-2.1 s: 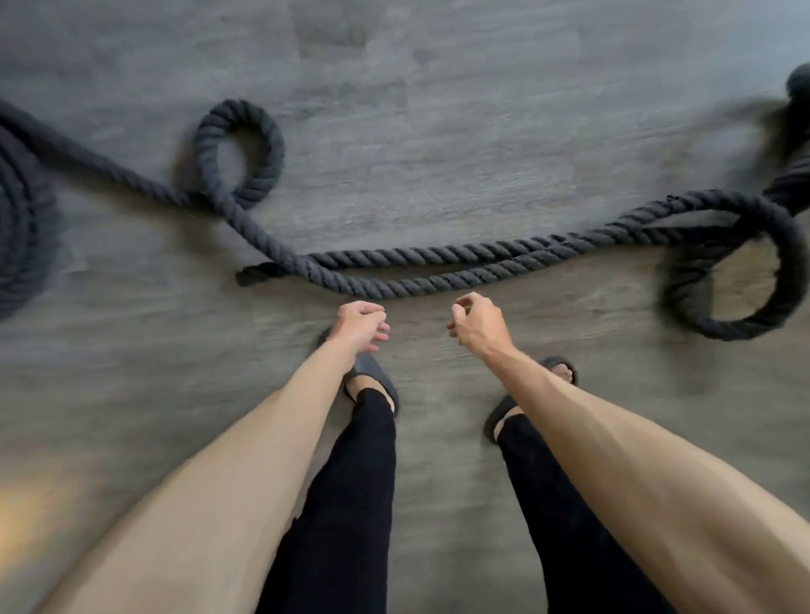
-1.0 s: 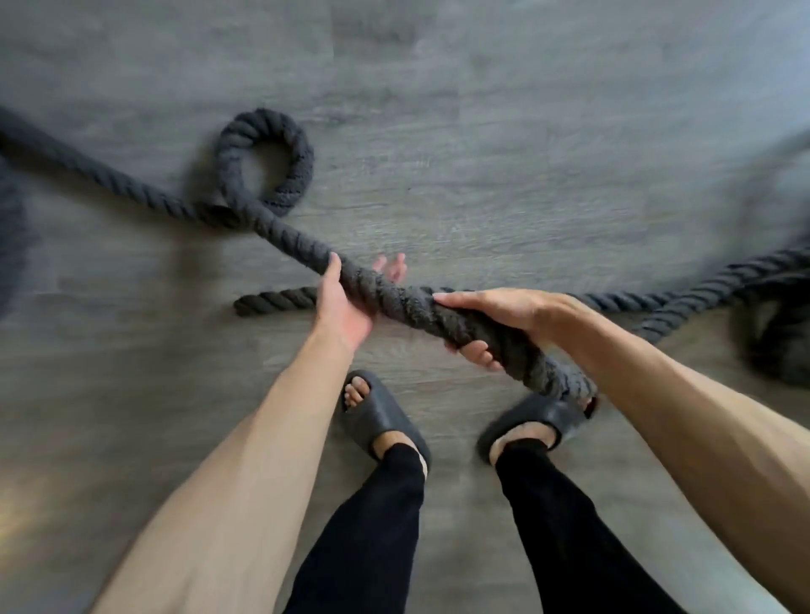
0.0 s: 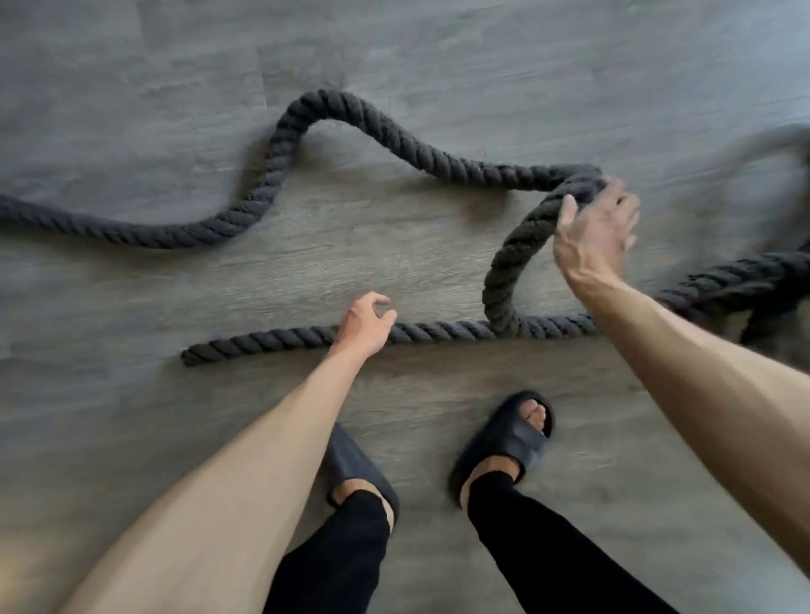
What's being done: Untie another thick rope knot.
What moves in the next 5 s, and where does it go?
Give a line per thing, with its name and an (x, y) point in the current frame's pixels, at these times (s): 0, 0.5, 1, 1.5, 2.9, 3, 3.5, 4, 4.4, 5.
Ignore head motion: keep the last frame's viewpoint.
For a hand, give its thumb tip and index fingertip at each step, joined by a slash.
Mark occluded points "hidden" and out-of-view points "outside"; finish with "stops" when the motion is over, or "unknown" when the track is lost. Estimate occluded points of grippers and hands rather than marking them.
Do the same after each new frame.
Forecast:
thick black rope: (538, 225) (518, 245) (712, 108) (559, 74) (505, 308) (499, 322) (525, 303) (434, 291) (433, 336) (441, 318)
left hand: (393, 311)/(389, 304) (490, 269)/(497, 271) (672, 150)/(661, 145) (377, 132)/(355, 95) (447, 306)/(464, 285) (445, 312)/(460, 292) (357, 395)/(379, 377) (309, 349)/(325, 314) (340, 313)/(343, 299) (291, 318)/(301, 301)
right hand: (570, 198)/(603, 184) (479, 323)/(500, 317) (746, 138)/(710, 197) (518, 134)/(527, 115) (561, 330)/(551, 312) (553, 366)/(555, 344) (645, 262)/(657, 252) (531, 300)/(543, 294) (444, 346)/(435, 358) (619, 393)/(604, 408)

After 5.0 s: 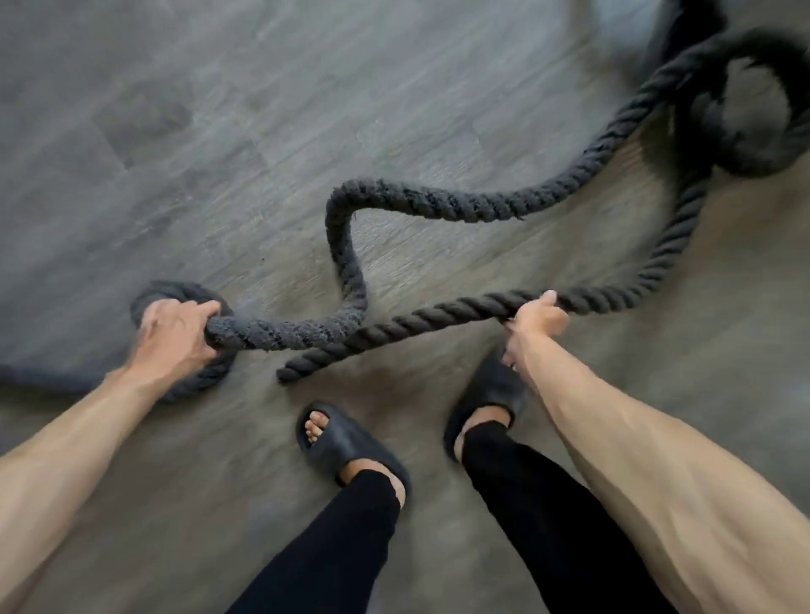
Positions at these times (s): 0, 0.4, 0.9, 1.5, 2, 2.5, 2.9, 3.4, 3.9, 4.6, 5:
thick black rope: (348, 297) (381, 284) (424, 436) (545, 442) (749, 602) (781, 579) (801, 561) outside outside outside outside
left hand: (207, 356)/(207, 337) (273, 357)/(280, 325) (347, 487)/(363, 457) (610, 489)/(570, 482) outside/(684, 584) (706, 489)/(646, 465) outside outside outside outside outside
right hand: (552, 295)/(551, 314) (567, 251)/(561, 260) (456, 402)/(455, 411) (563, 507)/(583, 514) (726, 551)/(667, 547) (760, 602)/(759, 612) outside outside outside outside outside

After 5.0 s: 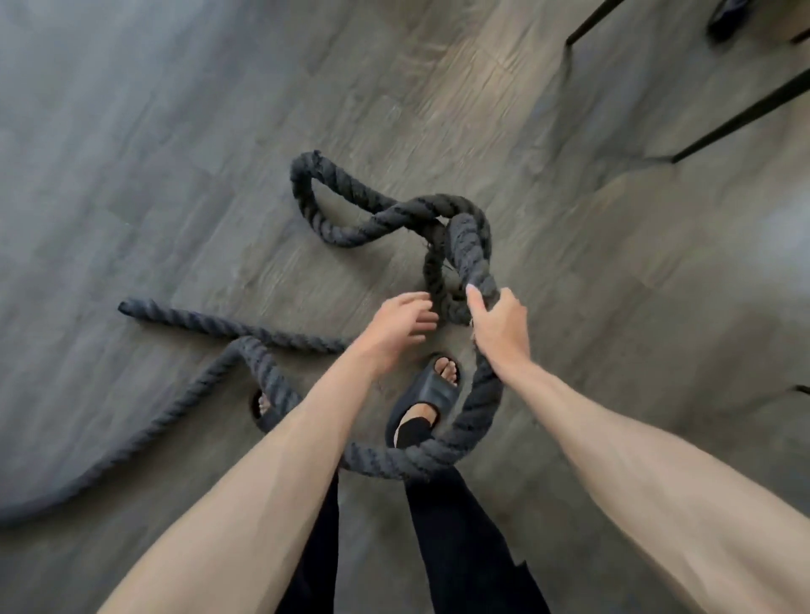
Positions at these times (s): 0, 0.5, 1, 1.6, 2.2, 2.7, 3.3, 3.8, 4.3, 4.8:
thick black rope: (473, 268) (422, 311) (499, 211) (453, 154) (541, 225) (456, 179) (397, 142) (302, 157) (159, 164) (96, 165)
left hand: (432, 306)/(435, 303) (430, 266)/(426, 268) (489, 248)/(492, 218) (482, 84)/(492, 115) (489, 259)/(501, 242) (429, 170)/(467, 120) (355, 142)/(316, 130) (304, 196)/(238, 164) (106, 181)/(61, 99) (10, 136)/(24, 139)
right hand: (470, 287)/(483, 307) (476, 288)/(458, 315) (524, 126)/(510, 157) (428, 219)/(425, 220) (548, 128)/(555, 140) (474, 222)/(464, 135) (433, 194)/(461, 190) (143, 200)/(209, 195) (165, 146)/(219, 179) (128, 131)/(147, 153)

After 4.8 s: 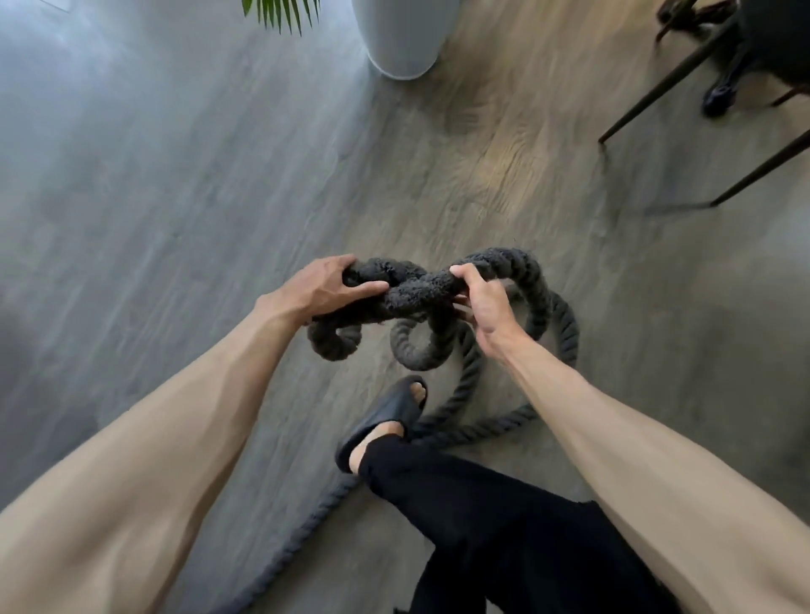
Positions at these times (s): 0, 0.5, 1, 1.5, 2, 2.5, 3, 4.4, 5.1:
thick black rope: (418, 291) (361, 255) (283, 234) (218, 216) (230, 198) (215, 102) (147, 116) (72, 88) (10, 104)
left hand: (388, 284)/(356, 284) (231, 191)/(210, 226) unknown
right hand: (448, 268)/(442, 278) (431, 230)/(425, 250) unknown

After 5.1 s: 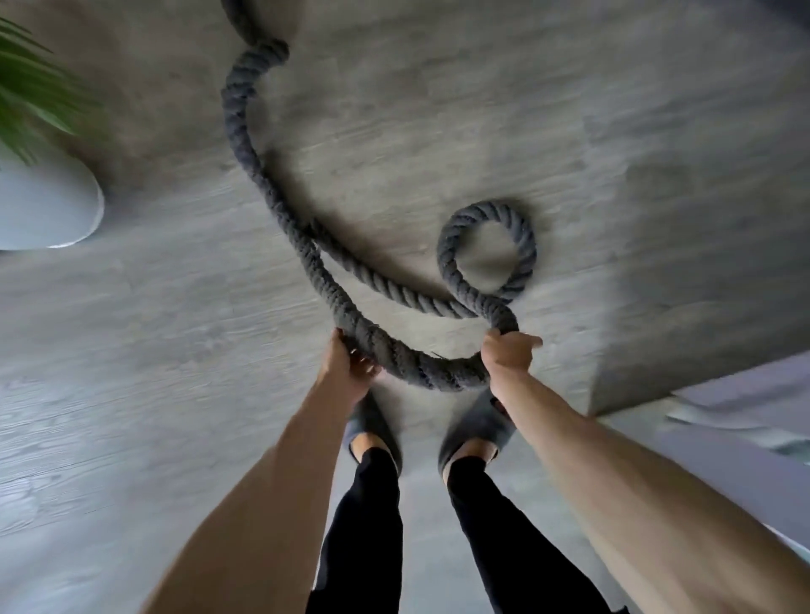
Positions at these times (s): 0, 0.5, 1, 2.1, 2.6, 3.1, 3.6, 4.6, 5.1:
thick black rope: (411, 365) (444, 299) (495, 315) (466, 252) (457, 365) (465, 398) (475, 400) (496, 361) (496, 361)
left hand: (346, 324)/(372, 331) (433, 227)/(405, 236) (436, 284)/(428, 301) (417, 158)/(431, 181) (379, 336)/(351, 331) (419, 332)/(412, 337) (409, 342)/(389, 358) (483, 249)/(469, 245) (467, 91)/(466, 95)
right hand: (493, 333)/(520, 343) (487, 356)/(475, 353) (624, 311)/(628, 317) (556, 305)/(515, 303) (528, 249)/(563, 247) (546, 396)/(537, 398) (582, 291)/(590, 302) (557, 287)/(553, 285) (506, 140)/(505, 153)

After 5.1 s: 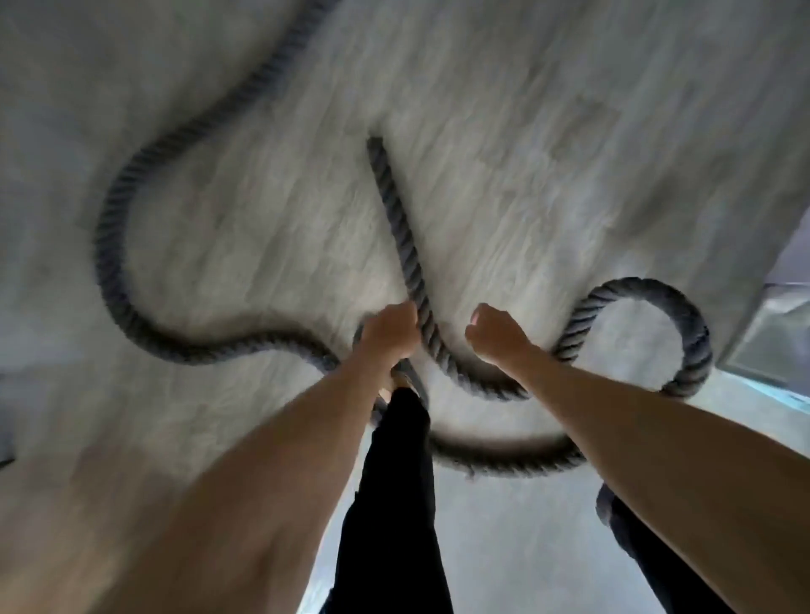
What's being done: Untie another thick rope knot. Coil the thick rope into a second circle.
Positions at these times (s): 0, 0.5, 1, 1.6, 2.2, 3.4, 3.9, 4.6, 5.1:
thick black rope: (481, 458) (481, 458) (410, 196) (420, 156) (442, 163) (481, 86) (512, 67) (494, 111) (505, 140)
left hand: (409, 323)/(407, 316) (382, 252)/(398, 225) (371, 184)/(375, 159) (381, 146)/(351, 133) (436, 156)/(430, 119) (479, 120)/(457, 71) (485, 93)/(462, 70) (459, 126)/(514, 99) (473, 138)/(505, 104)
right hand: (473, 327)/(477, 324) (426, 312)/(440, 302) (449, 231)/(448, 201) (430, 153)/(463, 126) (436, 181)/(442, 146) (461, 136)/(518, 114) (454, 129)/(521, 110) (458, 136)/(512, 118) (500, 155)/(523, 184)

